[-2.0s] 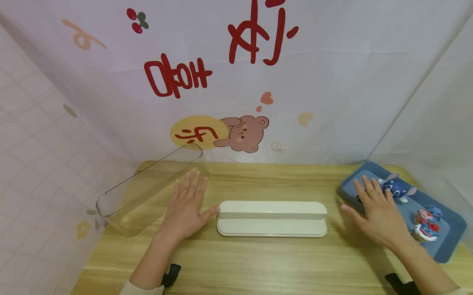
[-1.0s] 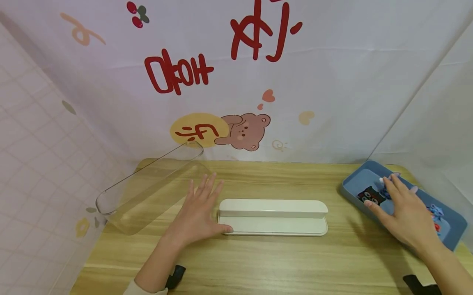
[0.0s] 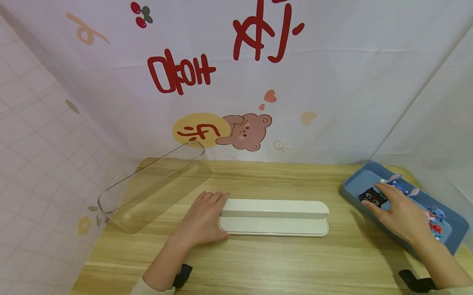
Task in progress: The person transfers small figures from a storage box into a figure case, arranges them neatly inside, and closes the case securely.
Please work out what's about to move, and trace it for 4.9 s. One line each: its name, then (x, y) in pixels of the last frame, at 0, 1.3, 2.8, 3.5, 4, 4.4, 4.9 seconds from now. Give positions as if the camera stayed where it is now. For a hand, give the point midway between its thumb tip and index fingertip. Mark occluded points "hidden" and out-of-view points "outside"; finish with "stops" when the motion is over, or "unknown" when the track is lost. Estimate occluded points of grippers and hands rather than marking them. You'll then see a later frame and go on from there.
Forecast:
black blocky cartoon figure: (372, 197) (373, 199) (365, 190) (347, 189) (332, 190) (316, 192) (298, 195)
right hand: (371, 196) (376, 199) (373, 189) (355, 190) (341, 191) (323, 191) (304, 195)

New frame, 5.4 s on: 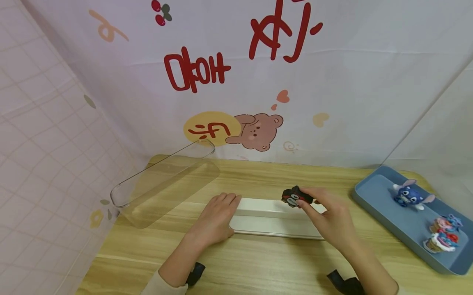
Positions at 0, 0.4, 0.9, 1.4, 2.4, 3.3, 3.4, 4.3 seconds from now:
black blocky cartoon figure: (294, 197) (279, 200) (261, 206) (252, 211) (246, 216) stops
right hand: (300, 199) (284, 202) (264, 208) (254, 213) (246, 218) (246, 217) (249, 215) (307, 202)

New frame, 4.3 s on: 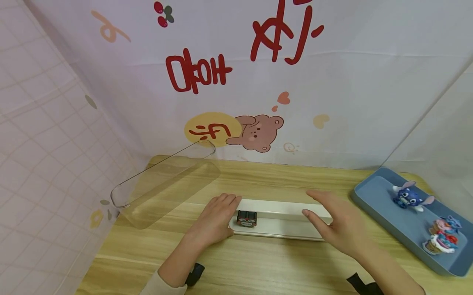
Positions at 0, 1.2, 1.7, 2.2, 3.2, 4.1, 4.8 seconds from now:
white and blue cupcake figure with red top: (441, 243) (441, 243) (441, 243) (441, 243) hidden hidden (435, 220)
right hand: (307, 203) (419, 211) (438, 217) (442, 229) unknown

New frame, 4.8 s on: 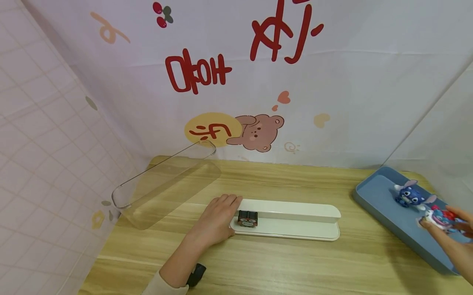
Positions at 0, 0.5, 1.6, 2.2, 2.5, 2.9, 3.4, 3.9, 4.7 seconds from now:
white and blue cupcake figure with red top: (438, 219) (415, 212) (356, 204) (333, 205) (325, 206) (311, 208) (294, 211) (286, 214) (277, 218)
right hand: (443, 213) (420, 209) (359, 207) (334, 208) (326, 209) (310, 213) (293, 215) (284, 217) (275, 221)

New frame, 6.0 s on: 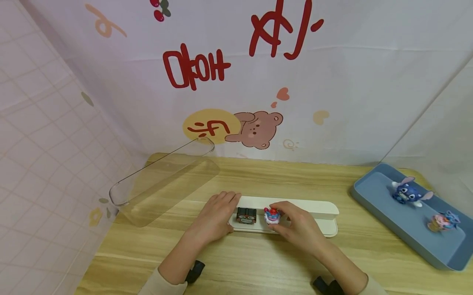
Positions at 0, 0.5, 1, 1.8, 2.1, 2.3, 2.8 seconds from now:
right hand: (271, 218) (287, 211) (323, 198) (387, 189) (405, 178) (410, 176) (418, 179)

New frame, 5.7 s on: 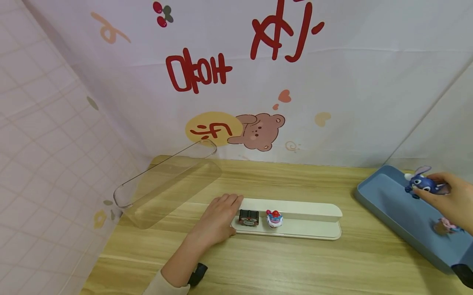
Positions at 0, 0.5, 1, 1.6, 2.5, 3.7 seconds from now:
blue big-eared Stitch figure: (422, 184) (419, 184) (412, 186) (389, 189) (348, 194) (315, 208)
right hand: (426, 185) (424, 185) (417, 187) (390, 191) (355, 199) (319, 213)

